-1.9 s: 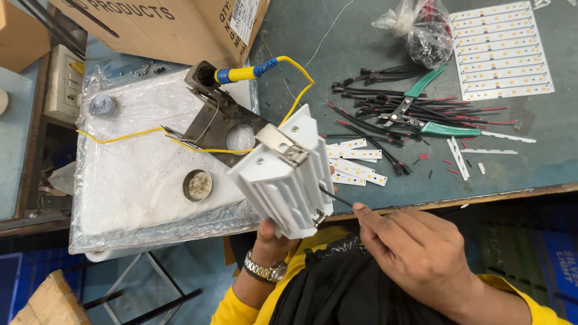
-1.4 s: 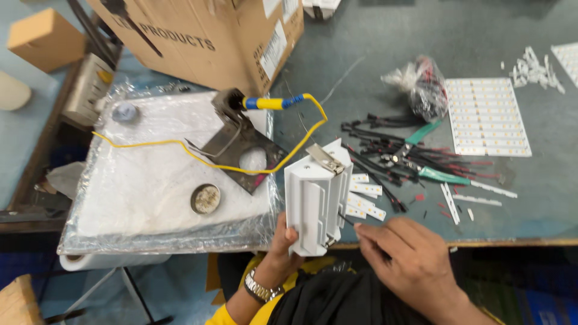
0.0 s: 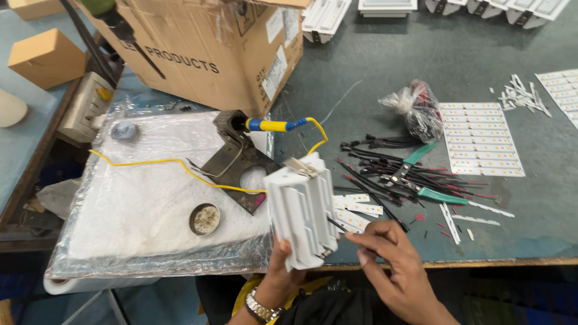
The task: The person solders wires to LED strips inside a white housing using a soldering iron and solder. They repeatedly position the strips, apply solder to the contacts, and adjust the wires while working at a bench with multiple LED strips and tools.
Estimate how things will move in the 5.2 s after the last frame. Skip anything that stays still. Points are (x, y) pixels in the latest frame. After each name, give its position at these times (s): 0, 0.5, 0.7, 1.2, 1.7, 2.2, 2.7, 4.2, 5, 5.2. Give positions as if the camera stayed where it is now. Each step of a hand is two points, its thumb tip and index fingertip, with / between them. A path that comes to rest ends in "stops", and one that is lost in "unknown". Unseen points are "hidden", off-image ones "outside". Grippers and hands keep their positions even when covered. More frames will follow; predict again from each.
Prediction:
white LED light housing: (303, 212) (299, 233) (275, 231) (255, 236) (267, 228) (261, 216) (234, 202) (215, 209) (218, 206) (220, 204)
black cable with red wire tip: (337, 226) (332, 249) (310, 240) (299, 247) (302, 236) (291, 218) (265, 199) (264, 212) (272, 219) (274, 220)
black cable with red wire tip: hidden hidden hidden (379, 192) (383, 193) (353, 214) (311, 243) (300, 272) (300, 277) (297, 285)
left hand: (288, 245)/(315, 212) (283, 274)/(304, 235) (260, 276)/(287, 234) (247, 289)/(268, 253) (235, 266)/(281, 229) (223, 253)/(278, 201) (211, 255)/(248, 179) (217, 283)/(243, 171) (222, 280)/(245, 170) (224, 277)/(247, 171)
right hand: (362, 258)/(353, 237) (341, 262)/(346, 248) (385, 202)/(386, 195) (382, 197)/(382, 191) (388, 194)/(390, 192) (403, 251)/(403, 235) (348, 266)/(355, 255) (353, 299)/(360, 293) (350, 301)/(357, 291) (354, 305)/(357, 297)

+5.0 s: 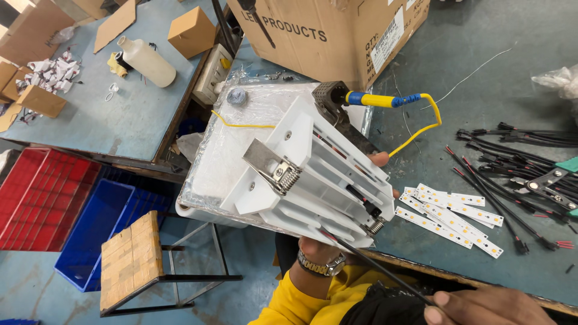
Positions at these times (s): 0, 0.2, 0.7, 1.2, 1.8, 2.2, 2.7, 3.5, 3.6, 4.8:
white LED light housing: (312, 176) (314, 175) (314, 180) (318, 183) (314, 181) (314, 182) (319, 177) (401, 183) (438, 202) (433, 218)
black cable with red wire tip: (363, 200) (365, 202) (369, 209) (374, 209) (368, 207) (370, 206) (372, 201) (448, 218) (479, 243) (378, 189)
black cable with red wire tip: (377, 266) (372, 272) (368, 281) (371, 264) (377, 253) (378, 254) (378, 245) (424, 258) (447, 271) (353, 229)
left hand: (306, 246)/(342, 146) (309, 244)/(344, 147) (315, 233)/(348, 143) (317, 232)/(351, 144) (319, 232)/(352, 147) (320, 234)/(353, 149) (319, 242)/(353, 156) (374, 257)/(376, 193) (399, 270)/(413, 212) (385, 238)/(418, 195)
right hand: (433, 311)/(444, 303) (436, 316)/(441, 308) outside/(422, 319) (439, 284)/(426, 269) (447, 283)/(434, 269) (438, 285)/(431, 269) (435, 287)/(431, 279) (447, 266)/(454, 265) (463, 272)/(466, 272) (452, 285)/(490, 221)

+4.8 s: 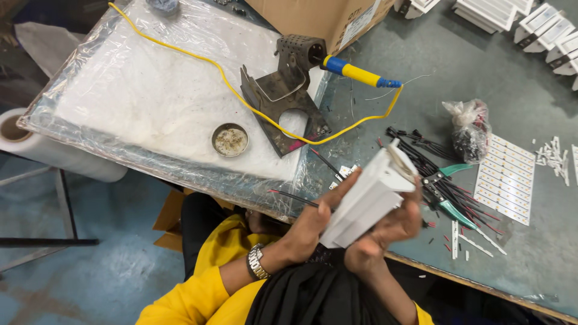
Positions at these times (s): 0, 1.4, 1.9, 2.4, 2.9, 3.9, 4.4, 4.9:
white LED light housing: (368, 197) (249, 235) (262, 181) (253, 176) (267, 158) (278, 151) (272, 166) (269, 169)
black cable with red wire tip: (327, 163) (237, 206) (262, 138) (266, 136) (278, 111) (307, 129) (308, 161) (308, 175)
black cable with red wire tip: (294, 198) (216, 245) (243, 157) (253, 169) (256, 124) (296, 125) hidden hidden
small round metal flux tin: (230, 140) (274, 142) (348, 188) (340, 185) (356, 193) (359, 176) (352, 177) (345, 181)
left hand: (326, 210)/(353, 175) (237, 242)/(251, 212) (252, 170)/(266, 160) (257, 161)/(265, 153) (276, 124)/(274, 120) (314, 133)/(319, 126) (316, 165)/(320, 158) (313, 179)/(313, 173)
right hand: (374, 252)/(412, 205) (300, 141)/(292, 124) (363, 200)/(358, 169) (356, 194)/(353, 165) (368, 201)/(375, 168) (351, 191)/(384, 155) (343, 198)/(374, 161) (337, 207)/(364, 172)

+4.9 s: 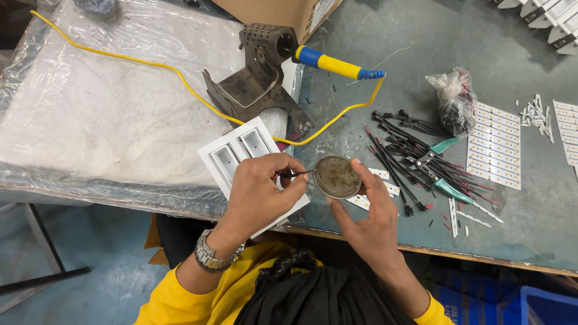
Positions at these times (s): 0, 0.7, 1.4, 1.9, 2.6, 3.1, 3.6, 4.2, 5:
white LED light housing: (254, 176) (254, 173) (254, 156) (258, 154) (256, 173) (250, 172) stops
black cable with red wire tip: (296, 174) (295, 163) (304, 124) (311, 126) (300, 162) (294, 182) stops
black cable with red wire tip: hidden (274, 157) (287, 120) (295, 119) hidden hidden hidden hidden hidden
small round metal flux tin: (337, 177) (327, 172) (376, 133) (367, 129) (334, 166) (331, 186) (328, 187) (322, 187) (319, 188)
left hand: (303, 178)/(301, 172) (295, 161)/(290, 166) (312, 130)/(299, 135) (314, 130)/(312, 133) (302, 163)/(296, 163) (301, 183)/(293, 184) stops
right hand: (332, 201)/(355, 162) (325, 205)/(341, 144) (356, 165)/(398, 114) (349, 152)/(390, 113) (324, 188)/(358, 151) (319, 207)/(354, 168) (317, 208)/(349, 169) (314, 207)/(339, 170) (313, 208)/(337, 171)

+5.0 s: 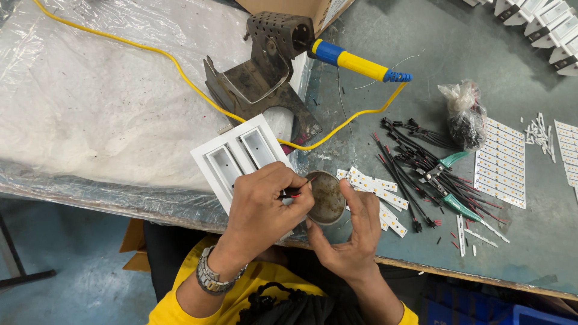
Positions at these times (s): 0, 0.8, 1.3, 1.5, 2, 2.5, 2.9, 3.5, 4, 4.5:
black cable with red wire tip: (296, 190) (296, 183) (296, 184) (296, 184) (298, 179) (304, 158) (299, 184) (308, 169) stops
black cable with red wire tip: hidden hidden hidden hidden hidden (266, 179) (275, 188) (290, 201) (295, 201) (298, 199)
small round metal flux tin: (323, 198) (333, 191) (327, 196) (326, 195) (340, 185) (362, 183) (352, 199) (337, 214) (332, 216) (331, 215)
left hand: (307, 188)/(298, 188) (305, 183)/(299, 180) (304, 182)/(299, 180) (305, 181)/(300, 178) (304, 179)/(298, 173) (293, 177)/(292, 175) (298, 190)/(302, 174) (298, 210)/(292, 205) (304, 206)/(296, 202) (307, 203)/(299, 198)
right hand: (314, 219)/(345, 180) (321, 214)/(357, 173) (317, 220)/(349, 175) (315, 221)/(346, 174) (328, 210)/(363, 167) (349, 207)/(390, 165) (340, 223)/(375, 179) (335, 242)/(356, 189) (328, 248)/(350, 187) (327, 246)/(347, 184)

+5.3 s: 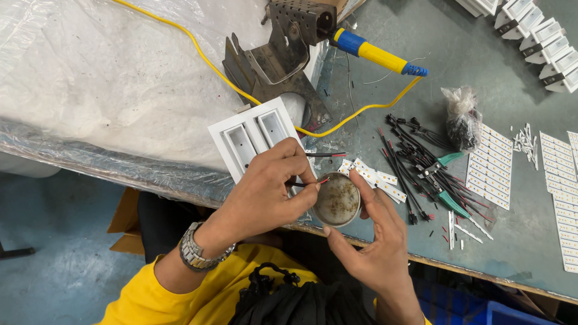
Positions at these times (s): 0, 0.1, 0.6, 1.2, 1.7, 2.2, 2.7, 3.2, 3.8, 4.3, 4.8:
black cable with red wire tip: (303, 184) (303, 185) (305, 185) (304, 182) (304, 181) (299, 181) (296, 180) (296, 179) (261, 186) (244, 188) (245, 182)
small round metal flux tin: (337, 200) (336, 200) (335, 203) (333, 206) (334, 204) (334, 206) (333, 212) (349, 207) (377, 157) (418, 110) (385, 94)
left hand: (313, 190)/(306, 185) (314, 189)/(306, 185) (313, 190)/(307, 182) (314, 188)/(310, 179) (312, 187)/(311, 178) (309, 188)/(305, 183) (309, 187)/(301, 183) (306, 188)/(301, 184) (282, 208)/(281, 203) (256, 221)/(255, 215) (263, 221)/(259, 220)
right hand: (329, 229)/(354, 173) (330, 230)/(353, 174) (328, 234)/(354, 174) (326, 238)/(351, 176) (326, 235)/(350, 175) (330, 239)/(351, 186) (331, 245)/(348, 186) (342, 237)/(366, 181) (381, 178)/(393, 136) (419, 126)/(426, 99) (402, 131)/(414, 107)

